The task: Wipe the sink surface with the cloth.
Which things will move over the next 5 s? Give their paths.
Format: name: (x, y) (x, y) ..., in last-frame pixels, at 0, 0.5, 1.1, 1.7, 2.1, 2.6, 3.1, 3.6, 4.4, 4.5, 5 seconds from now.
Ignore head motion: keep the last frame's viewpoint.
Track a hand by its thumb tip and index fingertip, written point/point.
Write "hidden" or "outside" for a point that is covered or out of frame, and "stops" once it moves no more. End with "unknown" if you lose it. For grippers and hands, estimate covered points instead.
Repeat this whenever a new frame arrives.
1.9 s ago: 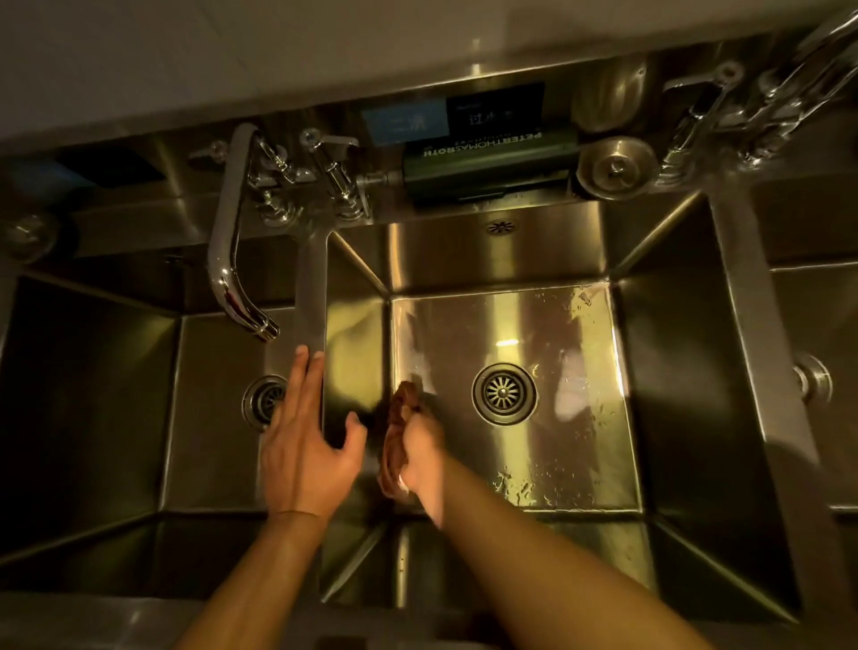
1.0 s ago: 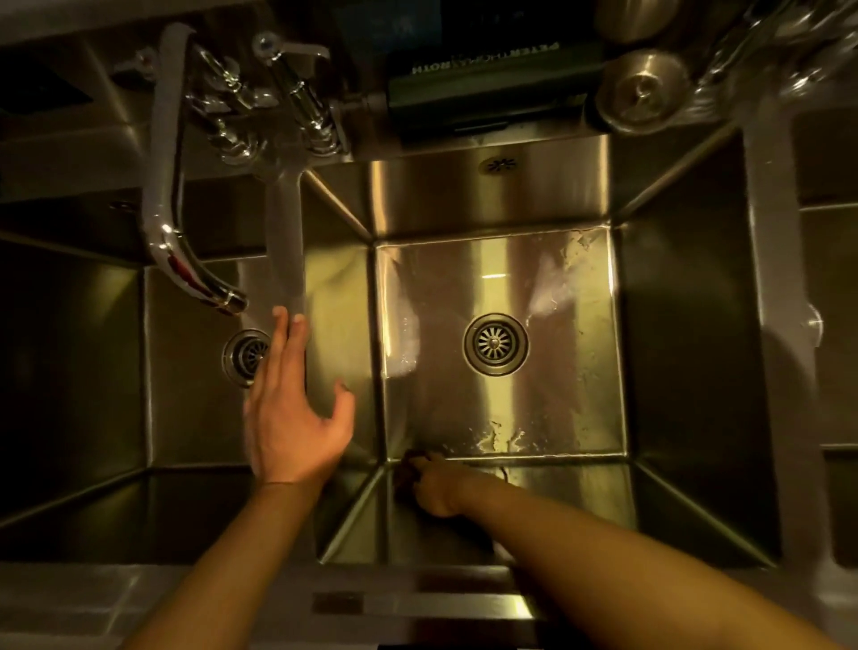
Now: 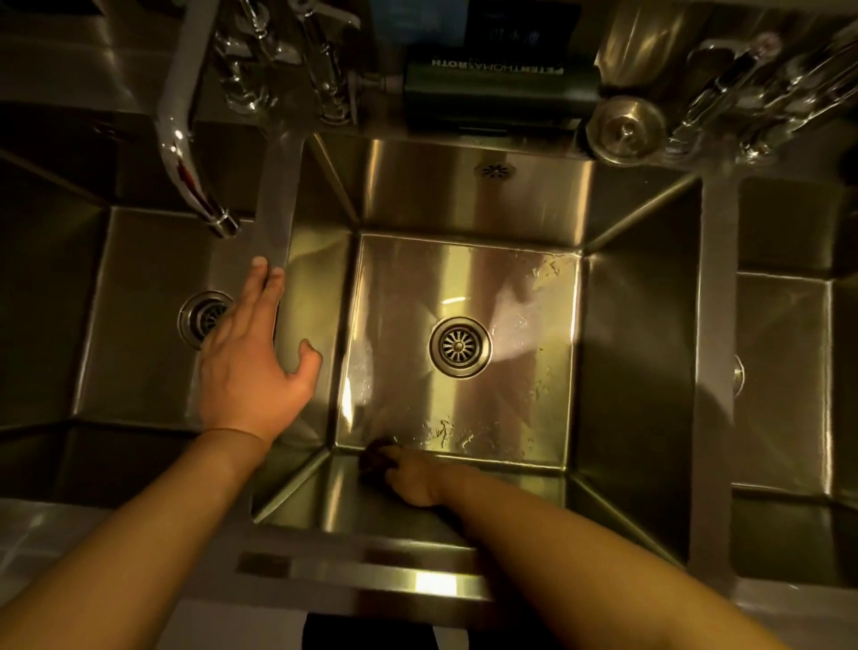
reddish-brown cleaning cloth: (381, 464) (512, 477) (623, 434) (624, 257) (604, 403) (492, 270) (580, 213) (490, 231) (544, 267) (544, 269) (393, 270)
left hand: (309, 342)/(272, 269) (281, 343)/(271, 272) (344, 358)/(315, 290) (336, 356)/(315, 321) (339, 358)/(314, 326) (341, 360)/(319, 315) (346, 365)/(323, 331) (344, 362)/(323, 318) stops
right hand: (388, 474)/(370, 463) (517, 489)/(510, 471) (586, 483)/(585, 458) (598, 284)/(593, 267) (581, 439)/(575, 424) (479, 304)/(462, 291) (576, 248)/(558, 235) (478, 256)/(461, 240) (550, 300)/(533, 261) (541, 303)/(536, 262) (392, 308)/(376, 270)

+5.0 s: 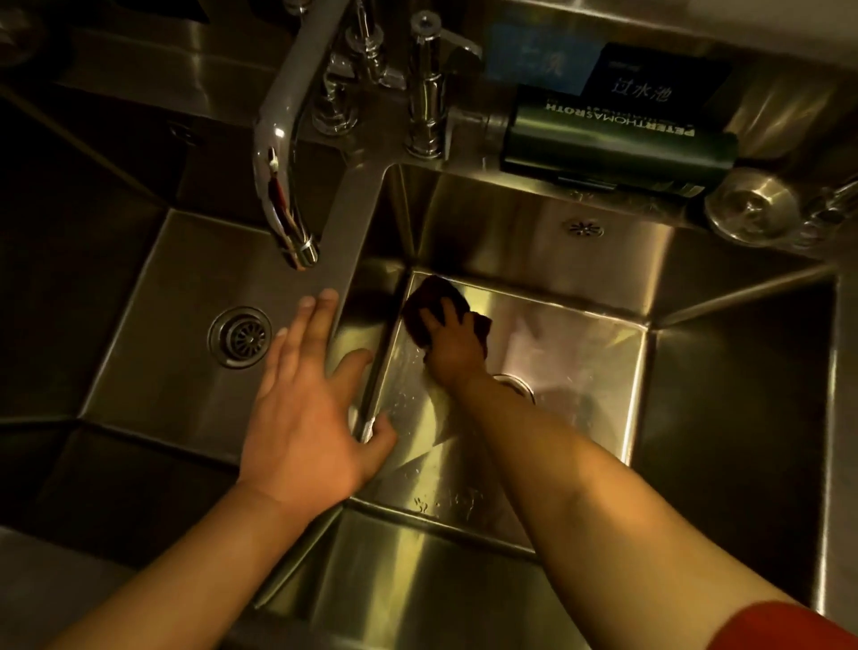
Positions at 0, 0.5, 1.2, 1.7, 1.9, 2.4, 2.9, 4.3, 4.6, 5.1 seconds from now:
reddish-brown cleaning cloth: (442, 314) (420, 479) (584, 350) (430, 424) (489, 499) (576, 482) (564, 359) (430, 319) (402, 459) (466, 326)
right hand: (435, 354)/(424, 311) (435, 515)/(400, 494) (580, 388)/(572, 345) (442, 461)/(409, 429) (507, 534)/(470, 497) (584, 522)/(566, 461) (552, 391)/(556, 352) (423, 357)/(406, 321) (394, 490)/(367, 468) (467, 360)/(446, 327)

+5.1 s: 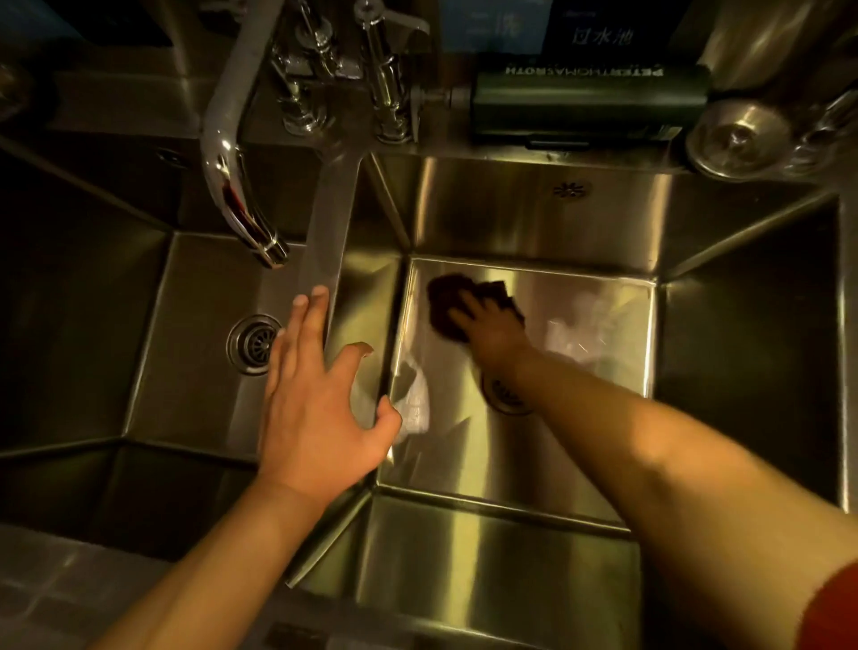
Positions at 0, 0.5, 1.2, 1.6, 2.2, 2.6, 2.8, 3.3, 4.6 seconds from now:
reddish-brown cleaning cloth: (468, 306) (617, 347) (427, 360) (591, 315) (437, 420) (466, 288) (435, 381) (550, 430) outside
left hand: (385, 404)/(370, 358) (389, 403)/(367, 358) (387, 402)/(372, 359) (385, 400)/(368, 360) (387, 400)/(371, 358) (389, 401)/(371, 357) (388, 402)/(371, 360) (386, 404)/(366, 359) outside/(374, 588)
right hand: (473, 339)/(449, 309) (616, 393)/(604, 351) (432, 390)/(408, 364) (591, 360)/(578, 318) (450, 456)/(417, 444) (471, 327)/(445, 297) (437, 418)/(413, 398) (555, 453)/(531, 434) outside/(411, 637)

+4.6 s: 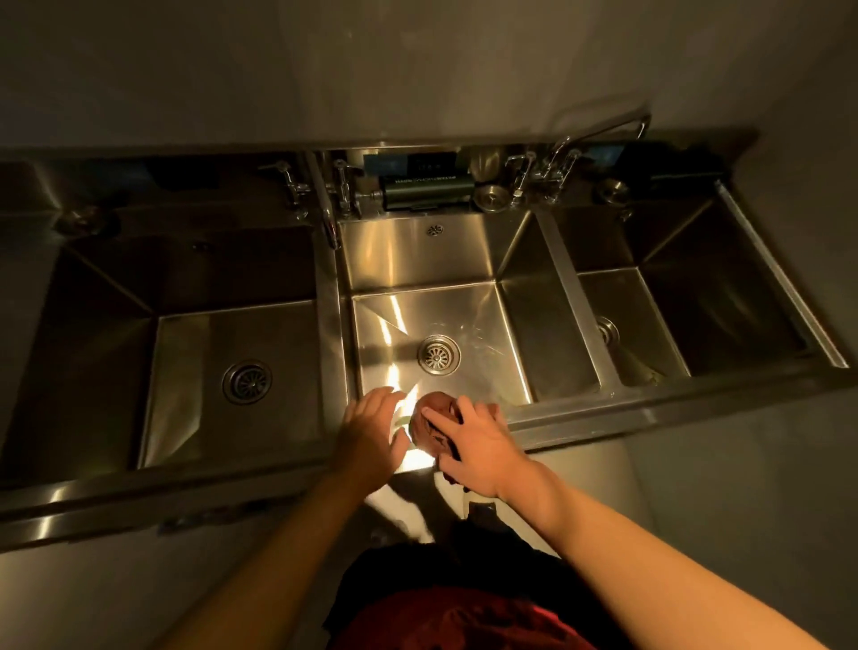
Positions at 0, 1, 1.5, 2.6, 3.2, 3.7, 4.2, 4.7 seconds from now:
reddish-brown cleaning cloth: (440, 422) (656, 403) (751, 387) (682, 386) (808, 363) (817, 329) (761, 244) (751, 232)
left hand: (401, 433)/(403, 400) (572, 467)/(565, 416) (609, 471)/(585, 414) (640, 450)/(628, 401) (769, 391)/(764, 356) (811, 377)/(805, 345) (801, 371)/(769, 348) (799, 372)/(767, 352)
right hand: (443, 451)/(428, 406) (665, 432)/(649, 391) (749, 412)/(733, 374) (684, 410)/(664, 380) (814, 388)/(798, 354) (808, 353)/(813, 319) (756, 263)/(756, 235) (747, 252)/(744, 224)

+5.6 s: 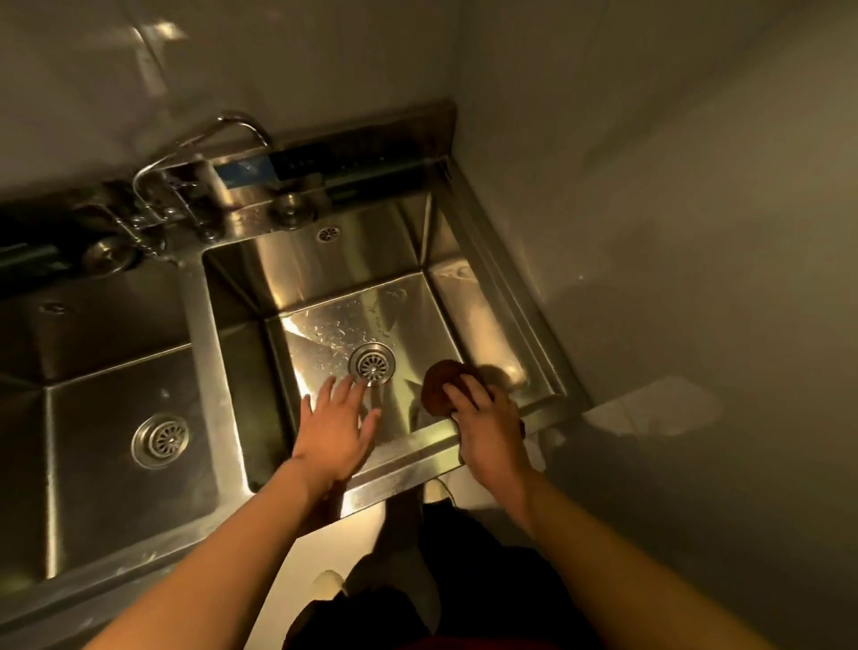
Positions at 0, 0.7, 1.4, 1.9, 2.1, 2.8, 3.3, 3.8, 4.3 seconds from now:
reddish-brown cleaning cloth: (456, 391) (270, 399) (230, 300) (268, 386) (268, 416) (243, 333) (268, 429) (301, 465) (397, 435)
left hand: (376, 407)/(365, 376) (222, 337)/(207, 314) (217, 337)/(204, 309) (217, 346)/(204, 311) (218, 345)/(204, 310) (220, 345)/(203, 312) (227, 340)/(205, 307) (231, 342)/(203, 309) (231, 346)/(202, 309)
right hand: (459, 418)/(449, 389) (277, 413)/(273, 386) (230, 298)/(235, 280) (265, 384)/(272, 368) (263, 418)/(283, 399) (240, 330)/(238, 312) (281, 437)/(271, 416) (284, 480)/(277, 469) (395, 438)/(388, 441)

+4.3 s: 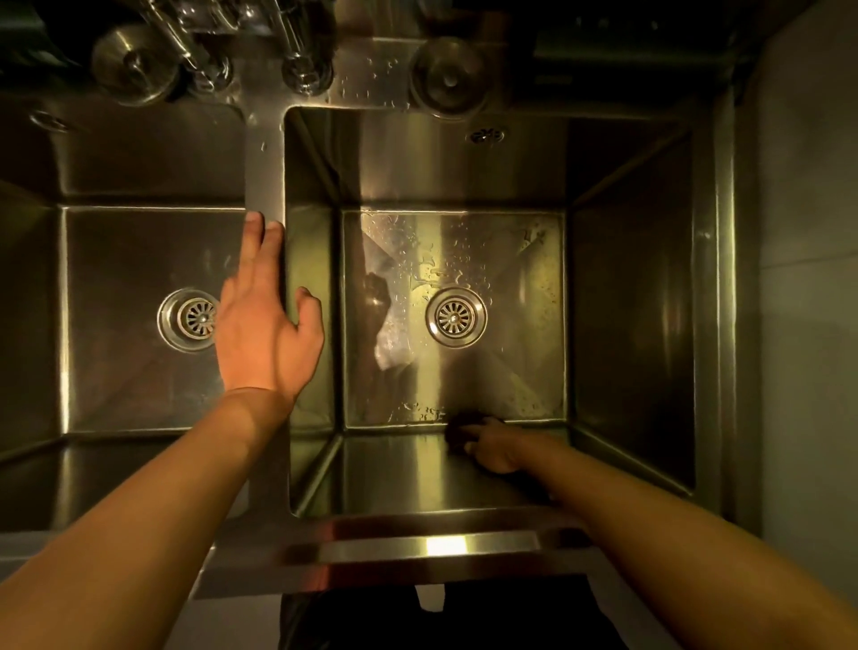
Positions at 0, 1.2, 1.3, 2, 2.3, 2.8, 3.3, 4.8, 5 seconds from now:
reddish-brown cleaning cloth: (469, 436) (529, 441) (554, 435) (597, 292) (606, 232) (591, 384) (370, 198) (500, 234) (431, 235)
right hand: (467, 443)/(454, 433) (536, 458)/(533, 439) (559, 451)/(550, 426) (590, 331)/(574, 306) (605, 274)/(586, 241) (585, 419)/(576, 397) (381, 243)/(354, 234) (482, 258)/(495, 227) (422, 267)/(421, 232)

